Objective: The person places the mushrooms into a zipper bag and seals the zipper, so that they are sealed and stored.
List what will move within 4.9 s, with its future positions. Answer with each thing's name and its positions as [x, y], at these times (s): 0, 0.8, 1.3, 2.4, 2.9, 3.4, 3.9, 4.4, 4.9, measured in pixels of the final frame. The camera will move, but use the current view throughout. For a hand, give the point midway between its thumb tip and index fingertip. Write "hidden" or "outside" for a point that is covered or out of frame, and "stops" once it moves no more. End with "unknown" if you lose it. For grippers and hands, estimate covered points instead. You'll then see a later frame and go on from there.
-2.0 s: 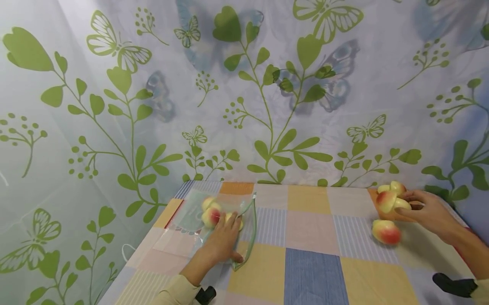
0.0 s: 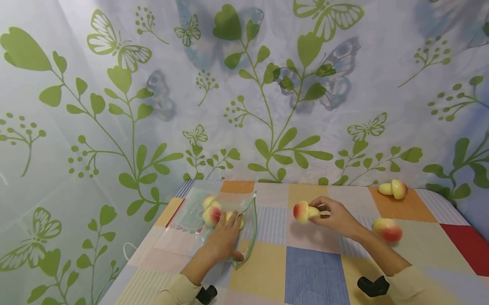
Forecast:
yellow toy mushroom with red-tipped cap: [306, 212] [269, 222] [257, 225] [249, 213] [248, 211] [236, 208] stops
right hand: [313, 215] [277, 226] [263, 227] [257, 215] [257, 215] [254, 220] [257, 218] [267, 214] [287, 207]

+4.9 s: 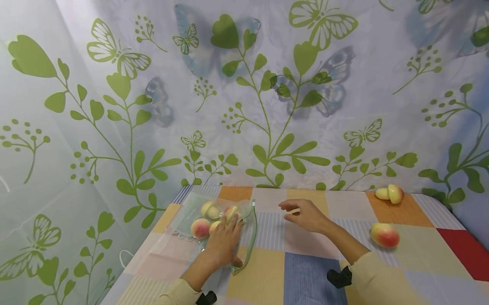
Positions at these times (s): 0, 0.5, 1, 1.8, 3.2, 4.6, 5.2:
yellow toy mushroom with red-tipped cap: [385, 236] [385, 236] [385, 236] [385, 236] [385, 236] [368, 231] [354, 226]
right hand: [285, 212] [298, 210] [320, 205] [345, 208] [385, 225] [378, 229] [365, 225]

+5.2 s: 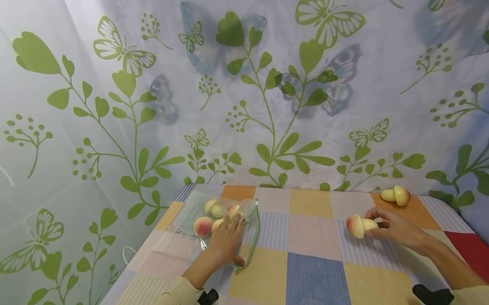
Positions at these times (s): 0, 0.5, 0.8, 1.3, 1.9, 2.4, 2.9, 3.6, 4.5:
yellow toy mushroom with red-tipped cap: [360, 226] [350, 224] [345, 222] [330, 221] [315, 216] [296, 217] [278, 220] [258, 223] [248, 225]
right hand: [370, 226] [361, 224] [354, 224] [340, 222] [324, 219] [305, 219] [286, 221] [265, 223] [254, 223]

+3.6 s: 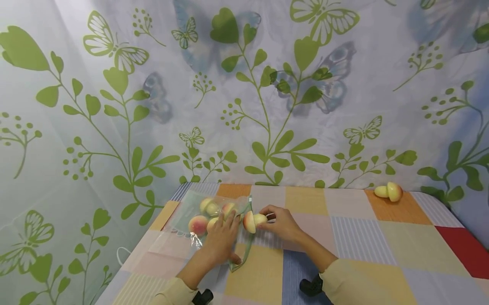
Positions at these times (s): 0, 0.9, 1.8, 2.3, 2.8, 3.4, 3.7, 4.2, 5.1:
right hand: [261, 221] [250, 221] [242, 228] [255, 222] [270, 218] [289, 210] [294, 207] [307, 201] [348, 184]

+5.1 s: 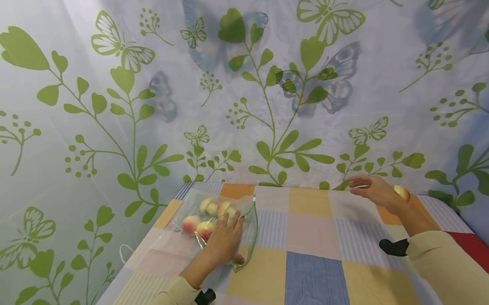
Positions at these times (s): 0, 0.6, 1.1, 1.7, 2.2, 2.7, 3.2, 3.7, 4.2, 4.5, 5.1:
yellow toy mushroom with red-tipped cap: [401, 193] [401, 193] [401, 193] [391, 195] [393, 194] [389, 195] [379, 194] [370, 195] [357, 198] [355, 197] [344, 199]
right hand: [354, 185] [386, 180] [395, 187] [400, 194] [400, 196] [393, 197] [383, 196] [374, 198] [363, 200] [359, 199] [351, 204]

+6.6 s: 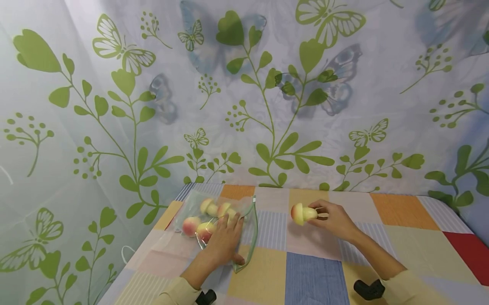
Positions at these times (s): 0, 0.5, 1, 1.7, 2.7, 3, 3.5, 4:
yellow toy mushroom with red-tipped cap: [303, 213] [289, 216] [269, 221] [250, 229] [244, 227] [243, 226] hidden hidden
right hand: [313, 217] [299, 219] [277, 223] [257, 231] [249, 228] [246, 229] [243, 230] [263, 220]

